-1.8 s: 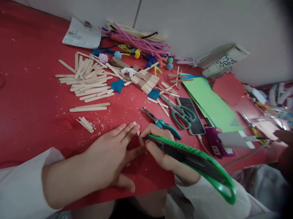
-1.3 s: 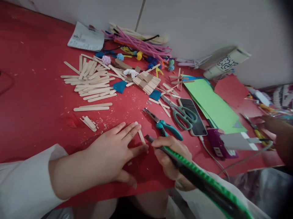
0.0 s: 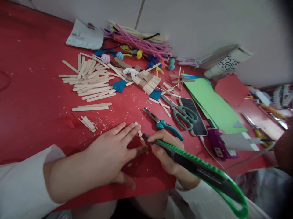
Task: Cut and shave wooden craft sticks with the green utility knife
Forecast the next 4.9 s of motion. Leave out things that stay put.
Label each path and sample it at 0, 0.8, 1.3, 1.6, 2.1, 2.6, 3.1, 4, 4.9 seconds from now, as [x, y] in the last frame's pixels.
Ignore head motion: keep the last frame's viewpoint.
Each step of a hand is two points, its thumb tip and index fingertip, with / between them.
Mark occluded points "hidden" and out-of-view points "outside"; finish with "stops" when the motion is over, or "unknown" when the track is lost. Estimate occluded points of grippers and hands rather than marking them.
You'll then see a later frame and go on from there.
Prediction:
green and black utility knife: [195, 167] [195, 166] [193, 166] [191, 165] [207, 180] [196, 163] [194, 164] [196, 162] [191, 166]
right hand: [157, 144]/[152, 145] [156, 143]/[152, 146] [155, 144]/[150, 145] [153, 143]/[148, 146] [162, 148]/[156, 148] [157, 143]/[152, 144] [156, 143]/[151, 146] [158, 143]/[153, 145] [154, 144]/[149, 147]

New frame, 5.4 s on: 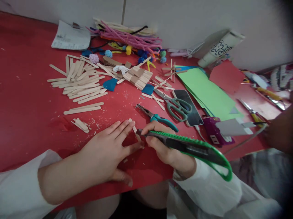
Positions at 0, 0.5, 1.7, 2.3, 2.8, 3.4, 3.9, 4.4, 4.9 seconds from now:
green and black utility knife: [184, 145] [185, 153] [187, 149] [185, 153] [183, 153] [183, 156] [199, 152] [181, 150] [180, 150]
right hand: [148, 137]/[143, 137] [149, 138]/[144, 141] [148, 137]/[145, 139] [146, 138]/[143, 140] [145, 139]/[141, 142] [147, 139]/[143, 141] [156, 134]/[152, 136] [147, 135]/[144, 137] [146, 136]/[143, 137]

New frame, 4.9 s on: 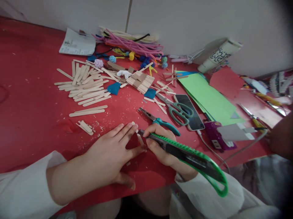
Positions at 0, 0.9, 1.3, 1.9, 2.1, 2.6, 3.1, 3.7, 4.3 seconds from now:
green and black utility knife: [183, 154] [181, 155] [208, 158] [230, 165] [230, 167] [208, 159] [201, 161] [203, 163] [198, 161]
wooden craft stick: [139, 137] [139, 138] [139, 137] [139, 139] [138, 140] [139, 141] [140, 140] [139, 144] [139, 143]
left hand: [133, 188]/[145, 146] [137, 190]/[140, 146] [133, 188]/[146, 146] [142, 157]/[140, 124] [140, 153]/[142, 130] [137, 162]/[133, 161] [134, 155]/[135, 153] [130, 146]/[127, 152] [128, 148]/[129, 150]
right hand: [150, 139]/[147, 140] [147, 138]/[143, 141] [162, 138]/[159, 139] [176, 140]/[174, 139] [174, 139]/[172, 141] [162, 143]/[159, 144] [159, 145]/[155, 147] [160, 148]/[155, 149] [158, 148]/[153, 150]

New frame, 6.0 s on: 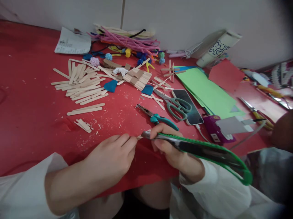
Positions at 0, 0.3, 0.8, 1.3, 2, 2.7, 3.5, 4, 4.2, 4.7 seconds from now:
green and black utility knife: [196, 148] [195, 154] [191, 158] [188, 147] [190, 158] [189, 157] [190, 152] [190, 155] stops
left hand: [126, 151]/[134, 148] [125, 151]/[134, 146] [125, 152]/[131, 150] [127, 154]/[130, 154] [125, 153]/[129, 152] [126, 154]/[130, 151] [125, 151]/[131, 148] stops
right hand: [154, 140]/[151, 140] [155, 143]/[152, 146] [152, 143]/[147, 145] [143, 141]/[142, 144] [150, 144]/[148, 147] [150, 143]/[148, 147] [152, 142]/[149, 145] [151, 143]/[150, 147] stops

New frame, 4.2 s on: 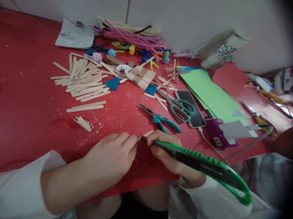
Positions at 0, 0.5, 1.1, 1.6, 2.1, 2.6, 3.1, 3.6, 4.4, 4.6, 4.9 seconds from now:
green and black utility knife: [195, 160] [195, 161] [197, 162] [197, 162] [196, 162] [196, 166] [201, 149] [208, 154] [197, 155] [196, 154] [194, 156]
left hand: [127, 152]/[132, 149] [127, 152]/[132, 149] [127, 152]/[131, 150] [126, 153]/[132, 150] [126, 152]/[131, 150] [127, 150]/[130, 152] [129, 148]/[132, 147] [136, 159]/[138, 145] [139, 199]/[146, 144] stops
right hand: [153, 146]/[151, 150] [154, 145]/[151, 150] [154, 146]/[151, 149] [154, 145]/[151, 149] [154, 146]/[151, 150] [151, 146]/[149, 152] [158, 141]/[156, 143] [161, 141]/[159, 143] [153, 142]/[151, 146] stops

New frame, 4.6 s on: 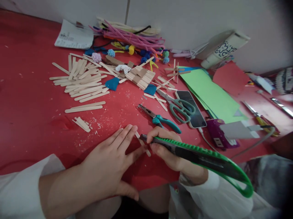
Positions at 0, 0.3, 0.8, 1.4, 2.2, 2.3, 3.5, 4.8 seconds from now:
green and black utility knife: [195, 156] [194, 157] [193, 170] [195, 156] [193, 163] [194, 171] [195, 154] [197, 158]
left hand: [138, 200]/[146, 144] [138, 199]/[144, 144] [141, 199]/[144, 144] [138, 201]/[143, 144] [134, 195]/[139, 151] [136, 194]/[138, 151] [131, 187]/[135, 153] [129, 182]/[141, 149]
right hand: [152, 144]/[150, 147] [151, 144]/[149, 147] [147, 147]/[146, 151] [151, 143]/[149, 145] [154, 146]/[151, 152] [152, 149]/[148, 155] [155, 143]/[149, 145] [156, 146]/[150, 147]

